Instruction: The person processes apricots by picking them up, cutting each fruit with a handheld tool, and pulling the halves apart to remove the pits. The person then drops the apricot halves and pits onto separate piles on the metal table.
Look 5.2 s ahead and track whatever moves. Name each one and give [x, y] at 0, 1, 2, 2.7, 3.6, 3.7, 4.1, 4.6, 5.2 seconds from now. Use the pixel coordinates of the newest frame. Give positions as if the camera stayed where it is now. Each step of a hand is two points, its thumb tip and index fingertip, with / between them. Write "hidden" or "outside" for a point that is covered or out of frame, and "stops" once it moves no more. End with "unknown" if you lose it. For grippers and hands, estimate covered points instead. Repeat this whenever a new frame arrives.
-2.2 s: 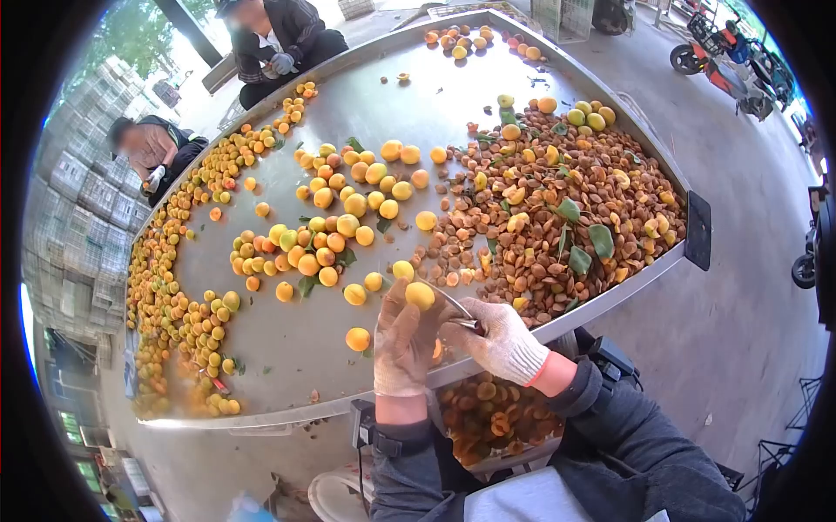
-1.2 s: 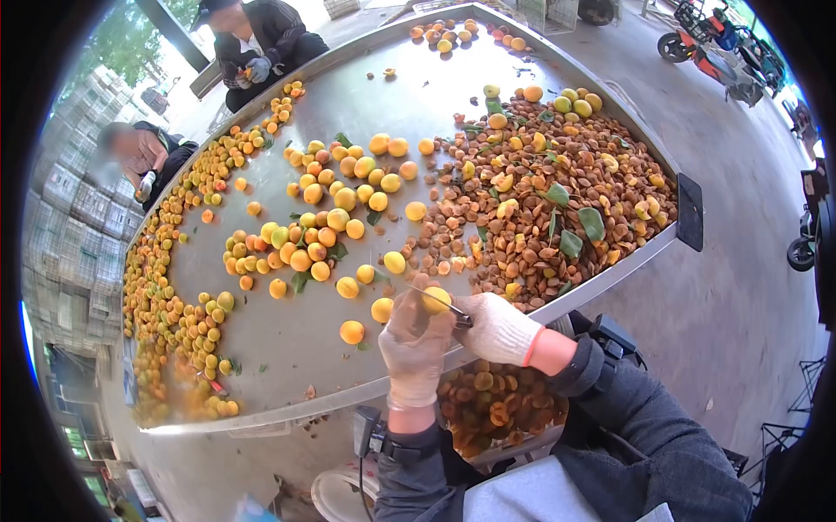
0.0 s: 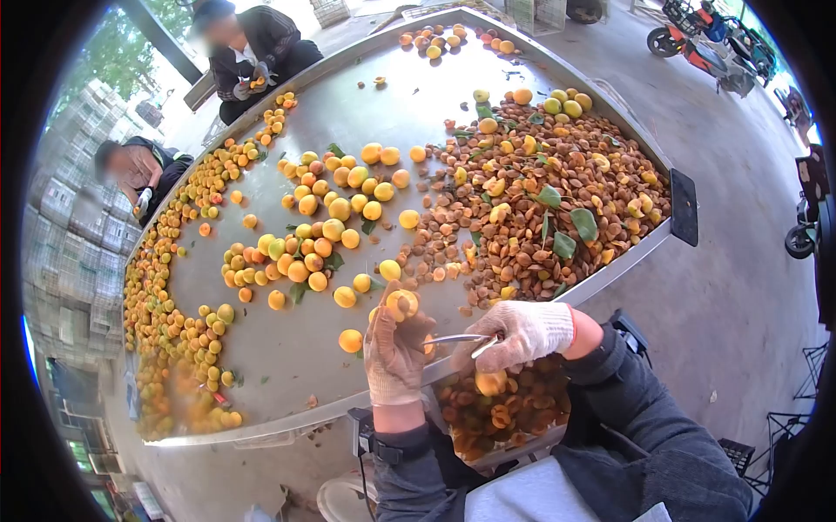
curved knife with red handle: [473, 339] [520, 248] [540, 223] [502, 244] [446, 320] [444, 321] [437, 330] [463, 289] [475, 275]
yellow apricot: [401, 305] [464, 305] hidden hidden hidden hidden hidden hidden hidden
yellow-orange apricot: [375, 316] [375, 316] [375, 316] [383, 296] [421, 306] [417, 308] [422, 318] [440, 304] [401, 310]
left hand: [390, 311]/[396, 286] [459, 303]/[460, 290] [403, 348]/[390, 327] [395, 312]/[378, 289] [433, 320]/[387, 278] [430, 324]/[382, 282] [440, 327]/[414, 293] [444, 321]/[429, 280] [388, 312]/[398, 282]
right hand: [477, 348]/[462, 345] [504, 224]/[503, 211] [515, 209]/[510, 196] [473, 260]/[463, 253] [445, 333]/[433, 319] [441, 331]/[429, 316] [434, 354]/[421, 353] [439, 314]/[440, 288] [450, 287]/[441, 288]

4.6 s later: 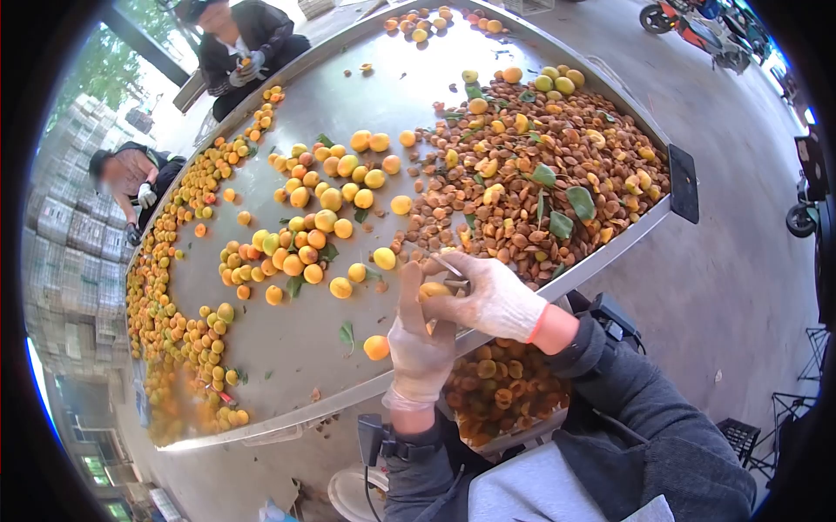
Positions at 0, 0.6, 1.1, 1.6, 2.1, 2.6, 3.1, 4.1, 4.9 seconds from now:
curved knife with red handle: [456, 275] [467, 260] [524, 227] [527, 232] [529, 215] [526, 217] [467, 253] [425, 317] [443, 315]
yellow-orange apricot: [435, 291] [397, 299] [424, 308] [462, 303] [383, 290] hidden hidden hidden hidden
orange apricot: [376, 347] [376, 347] [376, 347] [376, 347] [376, 347] [376, 347] [385, 299] [404, 306] [418, 307]
left hand: [439, 309]/[420, 268] [381, 302]/[389, 271] [395, 294]/[419, 281] [432, 287]/[451, 276] [394, 282]/[371, 267] [371, 344]/[362, 334] [348, 317]/[348, 280] [427, 310]/[397, 279] [441, 312]/[414, 285]
right hand: [432, 302]/[433, 274] [441, 274]/[432, 275] [483, 237]/[474, 221] [488, 218]/[483, 207] [499, 199]/[495, 186] [499, 204]/[491, 192] [439, 271]/[431, 269] [427, 344]/[416, 338] [440, 340]/[431, 332]

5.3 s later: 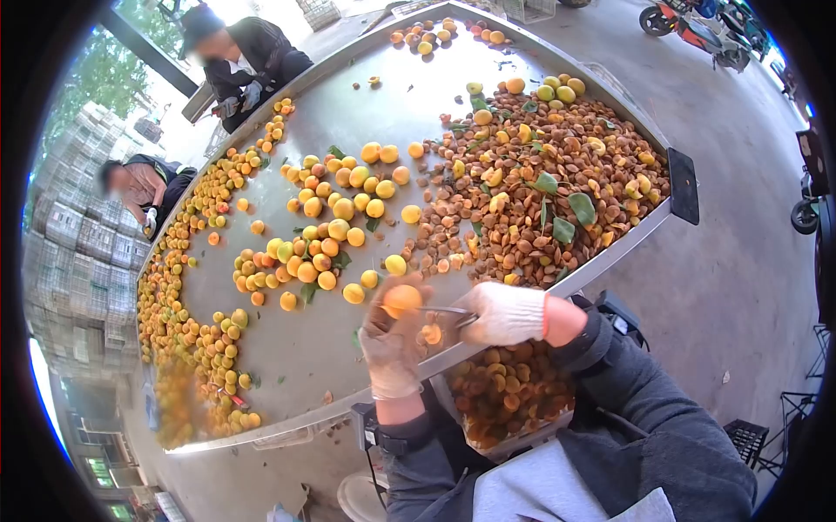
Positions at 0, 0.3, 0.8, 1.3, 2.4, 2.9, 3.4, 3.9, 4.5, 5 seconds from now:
curved knife with red handle: [458, 315] [463, 279] [460, 282] [531, 235] [503, 249] [522, 240] [513, 254] [497, 259] [451, 280] [439, 311]
orange apricot: [402, 301] [445, 296] [403, 302] [439, 309] [465, 322] [465, 321] [464, 317] [449, 318] [398, 305] [416, 299]
left hand: [424, 310]/[402, 277] [456, 309]/[431, 278] [387, 298]/[390, 277] [416, 297]/[432, 287] [446, 298]/[466, 287] [443, 296]/[455, 288] [437, 292]/[443, 277] [424, 295]/[446, 286] [386, 300]/[396, 286] [410, 298]/[409, 286]
right hand: [464, 333]/[451, 334] [446, 300]/[445, 277] [432, 293]/[424, 287] [487, 238]/[477, 220] [487, 226]/[487, 212] [489, 230]/[481, 221] [479, 237]/[474, 227] [491, 222]/[491, 208] [445, 290]/[435, 274] [449, 317]/[427, 298]

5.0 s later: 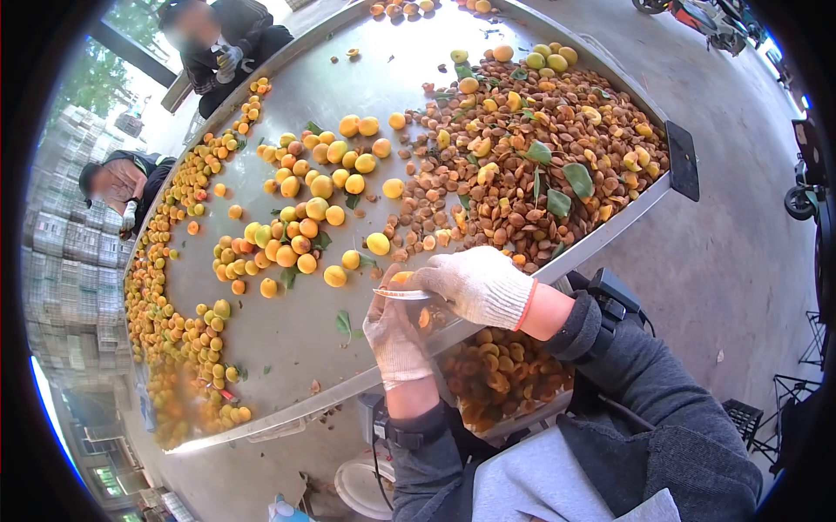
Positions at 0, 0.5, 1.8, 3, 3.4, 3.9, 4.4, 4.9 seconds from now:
curved knife with red handle: [426, 294] [484, 210] [455, 259] [442, 305] [435, 306] [456, 260] [466, 307] [543, 207]
orange apricot: [400, 282] [409, 302] hidden hidden hidden hidden hidden hidden
yellow apricot: [378, 244] [378, 244] [412, 275] [407, 287] [415, 295] [428, 275] [382, 287] [456, 287]
left hand: [393, 281]/[392, 267] [398, 295]/[398, 277] [421, 290]/[403, 256] [424, 293]/[395, 268] [426, 302]/[402, 271] [439, 292]/[413, 253] [358, 290]/[373, 264] [437, 276]/[442, 261]
right hand: [437, 300]/[411, 280] [443, 223]/[442, 228] [430, 283]/[427, 281] [436, 312]/[424, 302] [425, 346]/[421, 351] [432, 282]/[428, 261] [457, 315]/[440, 308] [500, 196]/[490, 176]

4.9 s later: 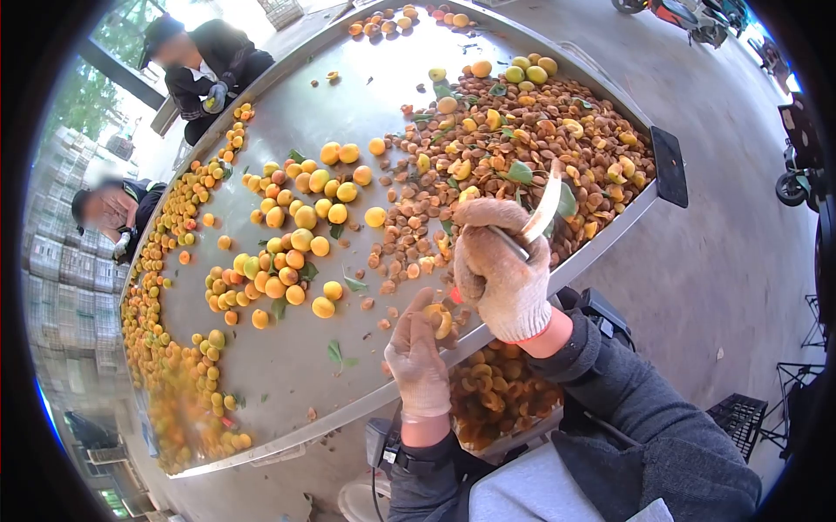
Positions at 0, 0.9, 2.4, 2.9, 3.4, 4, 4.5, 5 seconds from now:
curved knife with red handle: [517, 241] [479, 255] [446, 257] [473, 264] [421, 317] [413, 339] stops
yellow apricot: [438, 320] [426, 335] [430, 357] hidden hidden hidden hidden hidden
golden yellow apricot: [323, 307] [323, 307] [323, 307] [327, 304] [340, 317] [358, 320] [384, 323] [385, 330]
small yellow apricot: [333, 291] [333, 291] [333, 291] [333, 291] [356, 302] [352, 303] stops
left hand: [418, 310]/[424, 293] [395, 312]/[417, 301] [417, 361]/[417, 327] [331, 306]/[320, 291] [333, 329]/[329, 299] [347, 330]/[350, 300] [399, 321]/[369, 298] [403, 335]/[373, 300]
right hand: [472, 233]/[461, 213] [463, 220]/[459, 205] [417, 275]/[422, 273] [442, 244]/[438, 248] [412, 340]/[403, 332] [411, 353]/[396, 339] [408, 347]/[398, 336] [412, 361]/[406, 355]

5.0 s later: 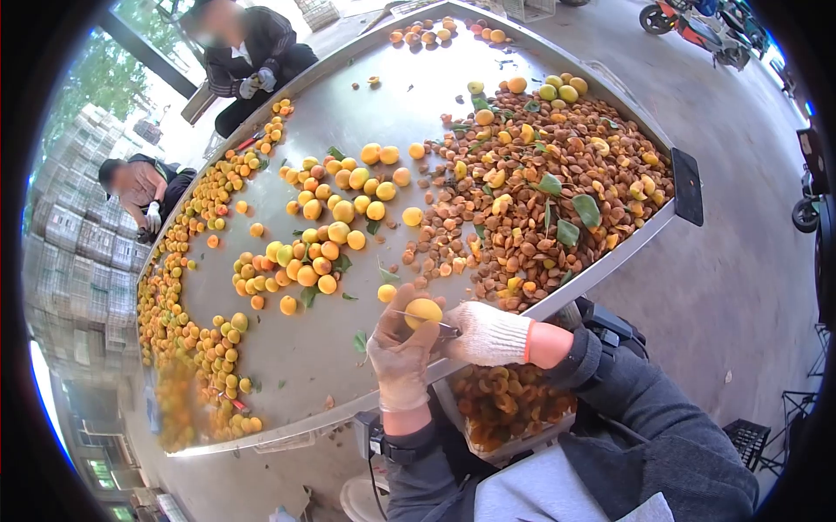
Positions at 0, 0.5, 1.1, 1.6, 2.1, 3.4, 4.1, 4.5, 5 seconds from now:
curved knife with red handle: [444, 326] [459, 329] [477, 286] [466, 284] [538, 238] [435, 309] [434, 319] [423, 320] [485, 237]
golden yellow apricot: [423, 315] [429, 310] [393, 308] [445, 302] [434, 318] [421, 300] [416, 303] [412, 304] hidden
left hand: [439, 322]/[412, 288] [453, 317]/[370, 286] [411, 315]/[357, 288] [433, 315]/[415, 285] [402, 302]/[424, 287] [405, 302]/[403, 283] [410, 307]/[401, 287] [401, 308]/[408, 288] [395, 304]/[382, 281]
right hand: [442, 348]/[436, 344] [453, 333]/[433, 311] [455, 315]/[444, 307] [439, 307]/[437, 298] [494, 240]/[486, 227] [430, 313]/[424, 298] [423, 325]/[420, 301] [436, 324]/[423, 309] [459, 253]/[456, 252]

